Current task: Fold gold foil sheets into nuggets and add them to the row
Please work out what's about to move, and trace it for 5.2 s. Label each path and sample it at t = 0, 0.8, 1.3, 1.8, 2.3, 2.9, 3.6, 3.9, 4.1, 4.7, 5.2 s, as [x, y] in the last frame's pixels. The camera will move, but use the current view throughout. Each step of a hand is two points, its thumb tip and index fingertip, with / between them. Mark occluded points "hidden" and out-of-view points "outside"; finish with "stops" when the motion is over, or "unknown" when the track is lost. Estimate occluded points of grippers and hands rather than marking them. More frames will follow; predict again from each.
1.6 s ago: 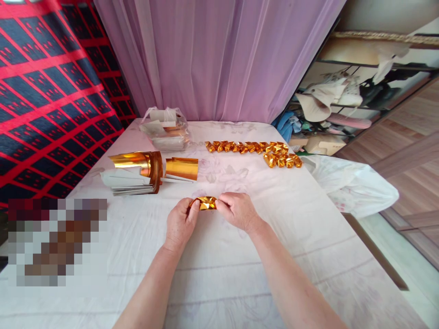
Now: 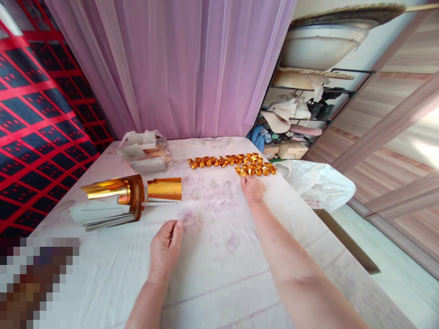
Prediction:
gold foil sheet with white back: [165, 188] [165, 188] [165, 188] [165, 188] [165, 188] [165, 188] [167, 193] [168, 193] [172, 194] [199, 230] [202, 242]
left hand: [180, 223]/[181, 231] [179, 230]/[180, 236] [177, 236]/[177, 243] [180, 237]/[177, 250] [178, 238]/[178, 246] [172, 238]/[175, 251] [171, 237]/[175, 250] [172, 238]/[176, 250] [173, 237]/[176, 249] [183, 247]/[193, 238] [197, 257]/[196, 237]
right hand: [244, 177]/[244, 181] [231, 204]/[233, 209] [232, 207]/[233, 212] [237, 218]/[239, 224] [236, 219]/[239, 226] [194, 213]/[190, 202] [185, 206]/[183, 209] [187, 206]/[186, 208] [192, 208]/[192, 210] [220, 245]/[213, 248] [217, 248]/[209, 250]

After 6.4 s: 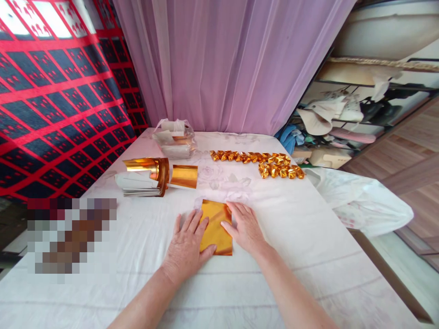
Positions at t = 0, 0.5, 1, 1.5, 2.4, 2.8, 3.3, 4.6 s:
gold foil sheet with white back: [217, 228] [219, 225] [223, 209] [215, 222] [214, 228] [217, 240] [217, 227] [217, 226]
left hand: [213, 244]/[208, 219] [211, 241]/[207, 213] [197, 225]/[195, 205] [192, 225]/[195, 205] [208, 242]/[216, 223] [212, 248]/[220, 240] [202, 237]/[205, 208] [219, 247]/[217, 228]
right hand: [225, 220]/[224, 203] [236, 206]/[233, 207] [244, 208]/[242, 204] [240, 224]/[237, 222] [240, 239]/[228, 242] [244, 245]/[235, 252] [231, 219]/[229, 223] [222, 216]/[224, 220]

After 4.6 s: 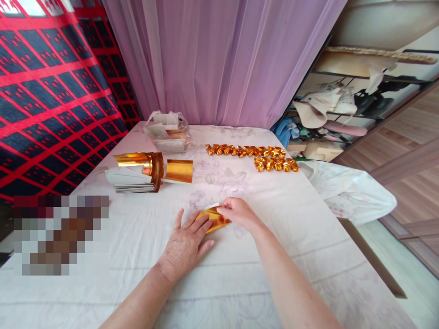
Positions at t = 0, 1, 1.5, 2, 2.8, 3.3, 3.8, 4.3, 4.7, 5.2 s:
gold foil sheet with white back: [213, 220] [220, 227] stops
left hand: [215, 240]/[213, 222] [213, 240]/[214, 227] [218, 246]/[219, 232] stops
right hand: [217, 210]/[220, 214] [232, 220]/[233, 227] [230, 219]/[233, 225] [230, 218]/[234, 222] [235, 216]/[229, 210] [234, 219]/[225, 216] [233, 219]/[225, 216] [233, 218]/[228, 209] [233, 216]/[230, 210] [232, 217]/[226, 215]

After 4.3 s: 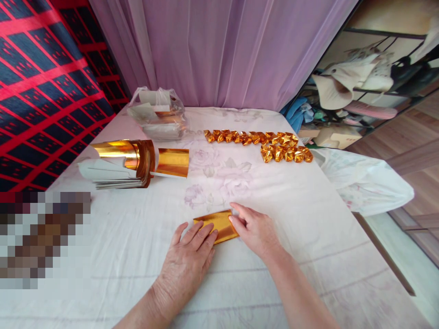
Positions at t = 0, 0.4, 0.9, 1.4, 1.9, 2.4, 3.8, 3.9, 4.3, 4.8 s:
left hand: [214, 246]/[218, 232] [211, 245]/[218, 232] [212, 244]/[217, 231] [212, 244]/[218, 232] [208, 241]/[215, 233] [205, 239]/[213, 231] [210, 242]/[214, 232] stops
right hand: [234, 216]/[229, 205] [233, 214]/[230, 206] [233, 215]/[226, 212] [233, 216]/[225, 212] [232, 217]/[226, 212] [232, 219]/[225, 214] [230, 227]/[225, 214] [229, 227]/[226, 214] [226, 234]/[225, 215] [234, 221]/[229, 213]

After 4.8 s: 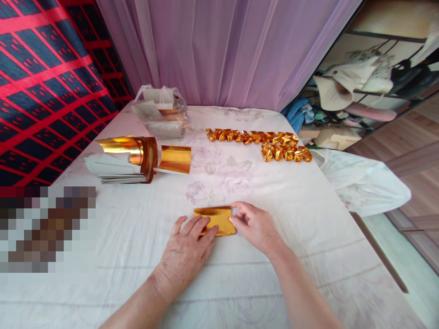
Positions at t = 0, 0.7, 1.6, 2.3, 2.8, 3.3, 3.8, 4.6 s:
left hand: [212, 238]/[217, 229] [212, 239]/[218, 228] [211, 238]/[217, 226] [210, 236]/[216, 225] [209, 235]/[216, 225] [210, 236]/[217, 224] [216, 249]/[221, 229] [208, 252]/[214, 233]
right hand: [234, 217]/[230, 210] [232, 208]/[231, 211] [230, 222]/[225, 223] [230, 224]/[229, 226] [239, 222]/[236, 225] [228, 222]/[224, 224] stops

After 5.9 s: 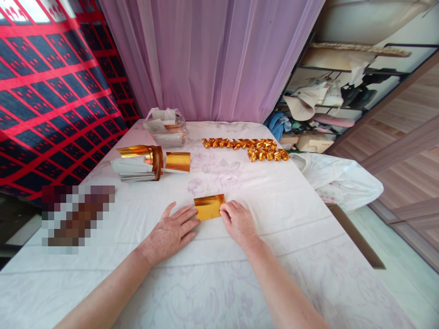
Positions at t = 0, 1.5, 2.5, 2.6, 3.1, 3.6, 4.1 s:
left hand: [194, 231]/[199, 223] [196, 228]/[199, 222] [205, 230]/[207, 220] [203, 230]/[206, 219] [197, 229]/[201, 219] [194, 230]/[201, 218] [215, 228]/[217, 216]
right hand: [224, 210]/[220, 213] [216, 224]/[210, 220] [221, 225]/[215, 218] [225, 225]/[218, 218] stops

